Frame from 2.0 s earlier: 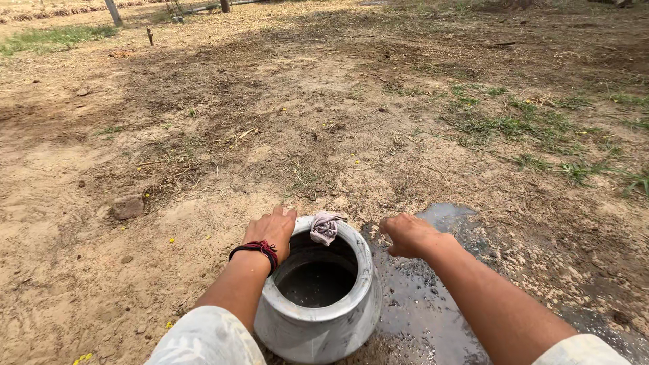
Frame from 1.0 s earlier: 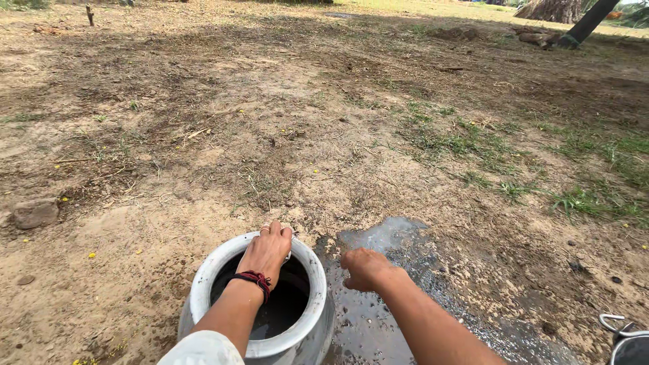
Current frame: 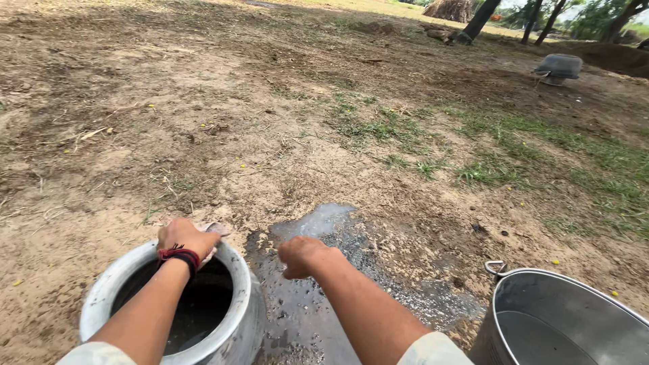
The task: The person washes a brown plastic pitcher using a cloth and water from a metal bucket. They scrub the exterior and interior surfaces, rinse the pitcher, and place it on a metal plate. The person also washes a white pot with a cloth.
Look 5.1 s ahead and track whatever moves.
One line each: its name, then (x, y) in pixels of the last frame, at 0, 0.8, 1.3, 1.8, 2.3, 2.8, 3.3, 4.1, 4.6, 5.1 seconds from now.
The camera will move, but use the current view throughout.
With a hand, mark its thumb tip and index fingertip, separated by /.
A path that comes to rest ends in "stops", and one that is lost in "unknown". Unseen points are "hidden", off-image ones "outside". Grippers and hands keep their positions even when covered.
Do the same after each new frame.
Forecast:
white metal pot: (174, 309) (174, 309) (174, 309) (174, 309) (174, 309) (174, 309) (174, 309) (255, 325) (299, 301) (292, 299)
small pale pink cloth: (213, 236) (202, 244) (194, 233) (128, 266) (60, 302) outside outside outside stops
left hand: (217, 235)/(191, 233) (188, 198)/(174, 221) (186, 202)/(168, 223) (108, 247)/(112, 244) (21, 279)/(40, 272) outside (57, 327)/(45, 329) (243, 264)/(244, 251) (337, 248)/(338, 235) (321, 258)/(328, 245)
right hand: (289, 276)/(292, 267) (273, 280)/(272, 264) (274, 279)/(275, 263) (272, 254)/(278, 251) (274, 243)/(277, 237) (281, 247)/(284, 243) (264, 210)/(267, 215) outside (293, 357)/(292, 339) (256, 277)/(239, 277)

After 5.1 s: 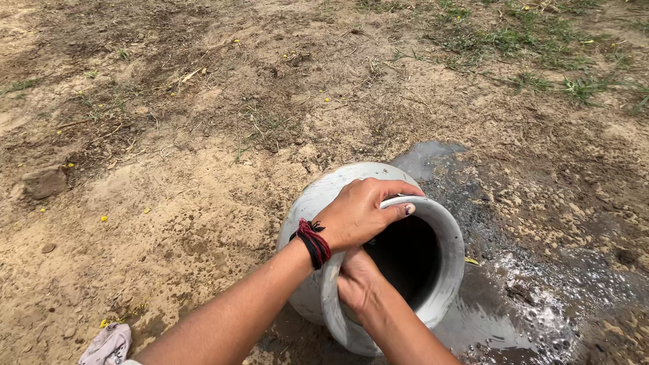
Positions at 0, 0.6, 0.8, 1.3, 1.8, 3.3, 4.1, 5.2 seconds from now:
white metal pot: (371, 259) (375, 256) (378, 251) (377, 250) (373, 255) (366, 292) (380, 332) (398, 318)
left hand: (410, 215)/(420, 198) (415, 209)/(429, 194) (411, 207)/(424, 194) (408, 204)/(420, 195) (409, 219)/(418, 205) (391, 220)/(394, 205) (385, 228)/(404, 193) (369, 230)/(377, 200)
right hand: (334, 226)/(316, 223) (371, 261)/(369, 252) (369, 250)/(367, 238) (384, 234)/(381, 218) (350, 302)/(351, 293) (322, 334)/(340, 306) (330, 297)/(348, 284) (356, 328)/(360, 323)

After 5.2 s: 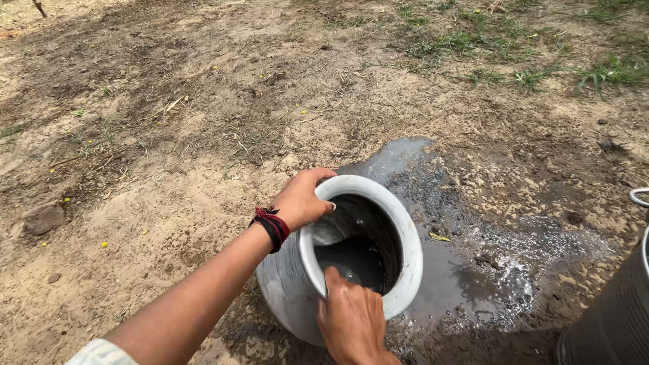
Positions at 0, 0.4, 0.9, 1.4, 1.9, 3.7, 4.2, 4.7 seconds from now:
white metal pot: (340, 261) (324, 263) (329, 263) (329, 259) (339, 261) (348, 251) (332, 248) (335, 245)
left hand: (332, 209)/(336, 183) (322, 212)/(349, 186) (337, 214)/(362, 189) (331, 210)/(351, 187) (341, 211)/(362, 189) (363, 201)/(366, 191) (359, 206)/(363, 196) (363, 207)/(365, 197)
right hand: (330, 295)/(333, 291) (301, 313)/(314, 279) (390, 291)/(382, 270) (305, 316)/(322, 290) (375, 318)/(367, 298) (356, 232)/(352, 211) unknown

